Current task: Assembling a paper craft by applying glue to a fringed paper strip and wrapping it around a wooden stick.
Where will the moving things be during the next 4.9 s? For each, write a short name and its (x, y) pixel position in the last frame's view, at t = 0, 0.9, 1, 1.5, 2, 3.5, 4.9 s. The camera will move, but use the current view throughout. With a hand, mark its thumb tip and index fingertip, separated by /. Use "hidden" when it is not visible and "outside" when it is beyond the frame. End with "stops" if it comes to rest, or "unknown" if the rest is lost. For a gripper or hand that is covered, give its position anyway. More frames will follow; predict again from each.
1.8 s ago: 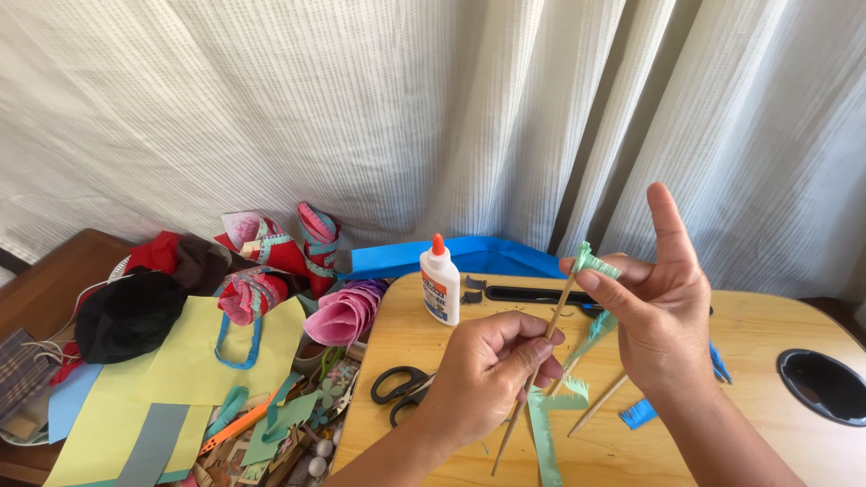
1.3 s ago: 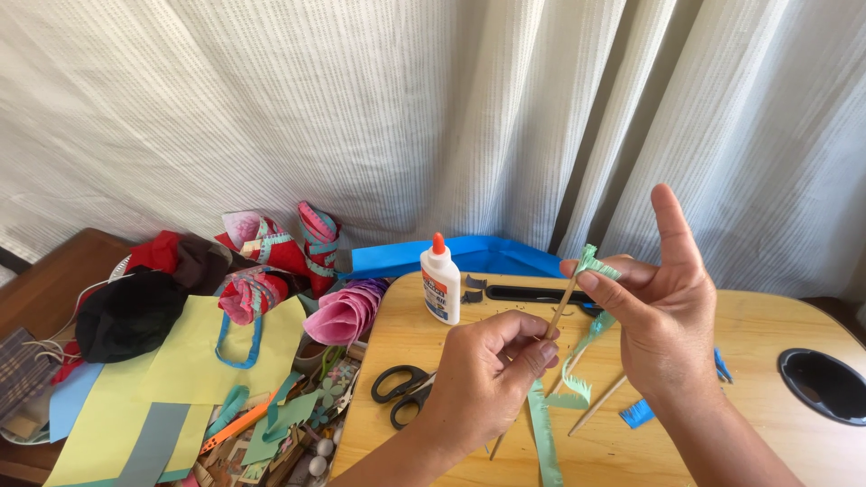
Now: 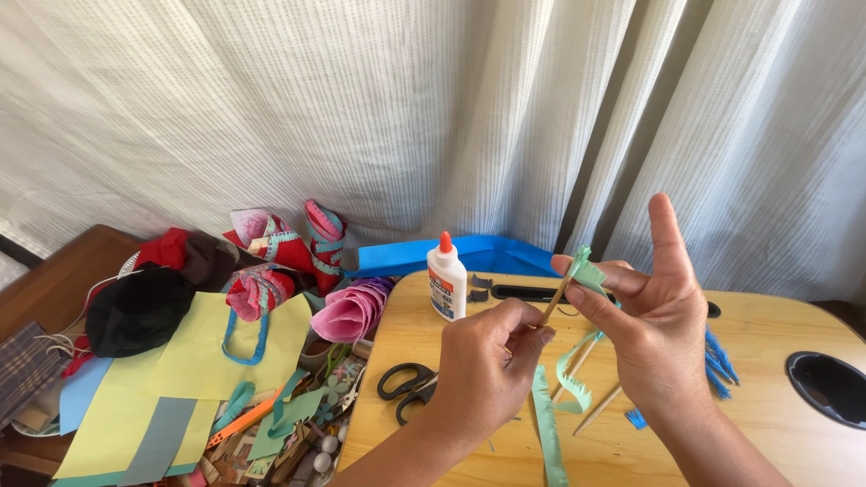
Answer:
thin wooden stick: (544, 321) (555, 343) (558, 340) (561, 360) (564, 379) (558, 355) (550, 332)
light green fringed paper strip: (582, 345) (602, 326) (604, 325) (605, 327) (606, 331) (593, 338) (598, 335)
left hand: (549, 331)/(541, 329) (564, 343)/(578, 358) (566, 344)/(579, 358) (568, 356)/(587, 370) (572, 366)/(601, 389) (570, 353)/(572, 347) (555, 339)/(563, 284)
right hand: (573, 292)/(662, 198) (609, 278)/(635, 194) (609, 278)/(639, 193) (612, 292)/(636, 193) (616, 296)/(633, 191) (582, 305)/(674, 184) (587, 292)/(672, 186)

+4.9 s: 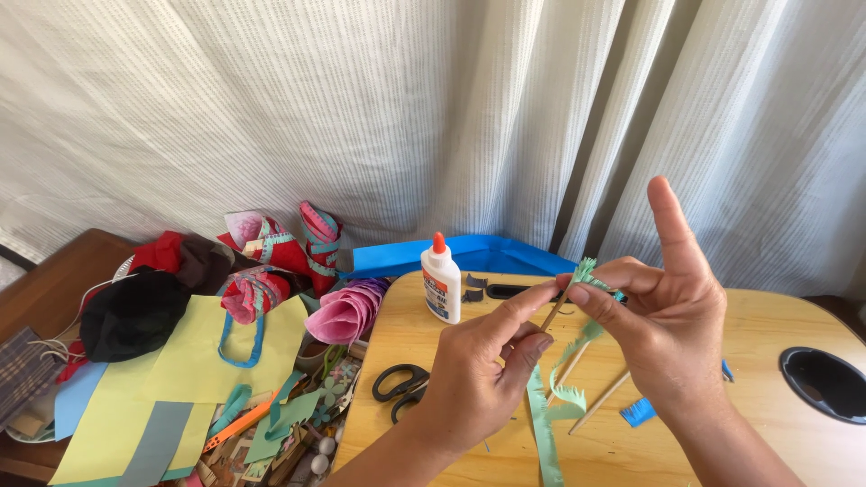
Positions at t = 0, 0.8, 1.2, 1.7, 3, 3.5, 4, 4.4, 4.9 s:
thin wooden stick: (541, 330) (542, 348) (545, 378) (547, 354) (541, 338) (559, 360) (551, 378) (544, 376) (558, 345)
light green fringed paper strip: (589, 333) (592, 331) (583, 332) (587, 337) (585, 332) (626, 373) (549, 367) (544, 362) (538, 373)
left hand: (546, 337)/(553, 283) (552, 346)/(553, 274) (558, 359)/(558, 271) (552, 351)/(559, 276) (548, 344)/(555, 282) (562, 359)/(579, 308) (549, 361)/(575, 305) (560, 363)/(568, 287) (542, 363)/(537, 263)
right hand: (578, 291)/(661, 184) (579, 289)/(627, 190) (598, 293)/(570, 271) (590, 295)/(582, 286) (580, 293)/(576, 281) (610, 307)/(604, 295) (591, 312)/(594, 297) (580, 304)/(584, 285) (577, 310)/(576, 307)

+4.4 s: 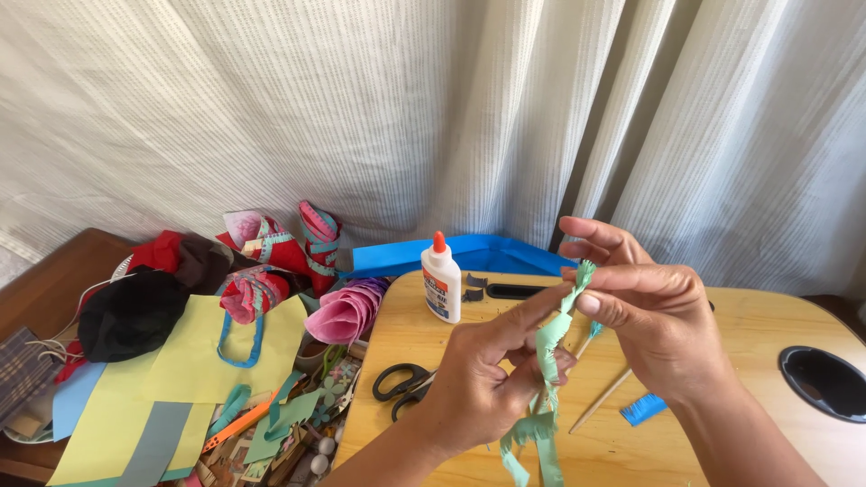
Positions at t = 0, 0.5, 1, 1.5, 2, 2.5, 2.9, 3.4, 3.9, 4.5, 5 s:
thin wooden stick: (547, 376) (561, 345) (556, 336) (569, 360) (567, 340) (578, 351) (576, 333) (567, 321) (567, 319) (562, 334) (560, 335)
light green fringed paper strip: (547, 363) (541, 373) (544, 369) (564, 366) (471, 324) (567, 355) (569, 350) (555, 344) (551, 345) (567, 352) (565, 352)
left hand: (563, 363)/(570, 287) (545, 364)/(539, 262) (548, 353)/(537, 274) (560, 355)/(541, 280) (531, 324)/(546, 298) (569, 359)/(591, 364) (565, 343)/(581, 346) (561, 339)/(577, 339) (561, 340)/(572, 346) (561, 343)/(558, 345) (566, 348)/(572, 345)
right hand: (583, 304)/(587, 285) (580, 309)/(579, 306) (576, 307)/(578, 304) (597, 306)/(585, 286) (606, 295)/(594, 287) (612, 304)/(592, 304) (596, 294)/(574, 301) (590, 285)/(566, 297) (589, 284)/(570, 296) (584, 293)/(560, 288) (584, 290)/(572, 316)

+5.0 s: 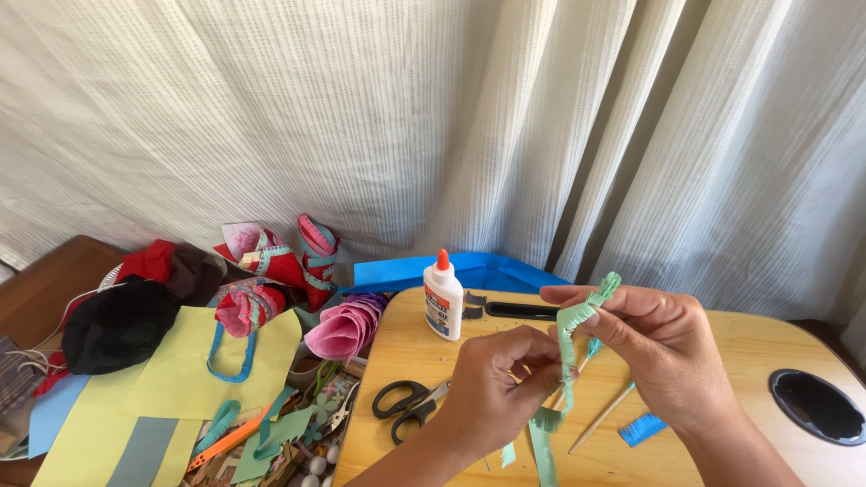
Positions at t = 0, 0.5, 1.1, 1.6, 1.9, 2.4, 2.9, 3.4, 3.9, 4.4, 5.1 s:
thin wooden stick: (562, 354) (571, 354) (599, 320) (627, 284) (609, 265) (550, 317) (573, 353) (574, 354) (562, 355) (554, 337) (562, 331)
light green fringed paper strip: (567, 372) (558, 378) (555, 370) (542, 334) (546, 329) (550, 377) (565, 375) (558, 380) (585, 384) (600, 343) (630, 339)
left hand: (567, 367)/(573, 365) (567, 372)/(577, 361) (505, 335)/(516, 315) (523, 349)/(531, 340) (506, 339)/(513, 355) (525, 333)/(540, 310) (567, 371)/(563, 354) (560, 368)/(571, 374) (566, 365)/(564, 361) (548, 348)/(549, 340) (549, 352)/(550, 340)
right hand: (585, 311)/(573, 336) (589, 317)/(570, 327) (608, 331)/(574, 315) (579, 325)/(551, 315) (605, 305)/(577, 292) (598, 336)/(574, 313) (599, 333)/(592, 305) (595, 330)/(595, 308) (602, 340)/(582, 275) (612, 306)/(600, 266) (637, 286)/(648, 281)

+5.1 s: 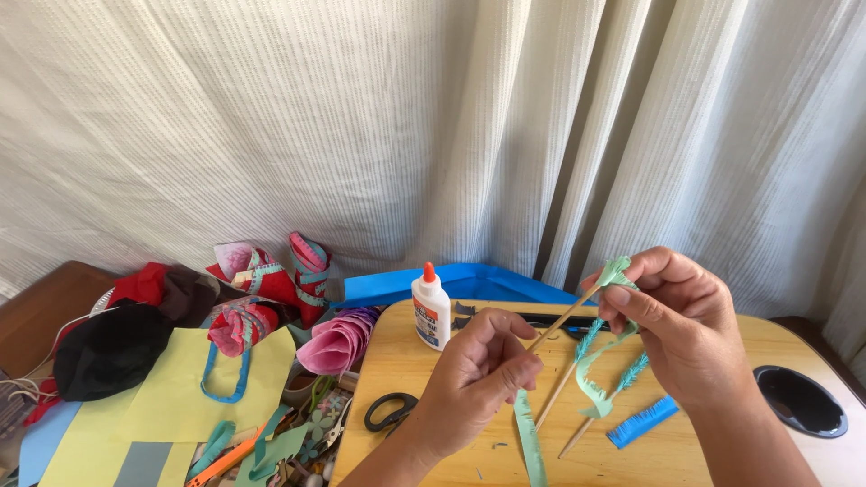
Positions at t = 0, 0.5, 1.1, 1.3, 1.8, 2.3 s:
thin wooden stick: (544, 338) (543, 342) (543, 345) (544, 346) (543, 347) (492, 354)
light green fringed paper strip: (609, 344) (648, 346) (640, 342) (638, 346) (632, 351) (614, 355)
left hand: (532, 360)/(533, 348) (526, 348)/(543, 351) (530, 351)/(555, 361) (539, 362)/(545, 364) (531, 353)/(557, 371) (508, 337)/(532, 348)
right hand: (613, 292)/(622, 287) (625, 300)/(651, 284) (625, 292)/(607, 255) (632, 297)/(600, 264) (613, 287)/(605, 271) (571, 314)/(564, 321)

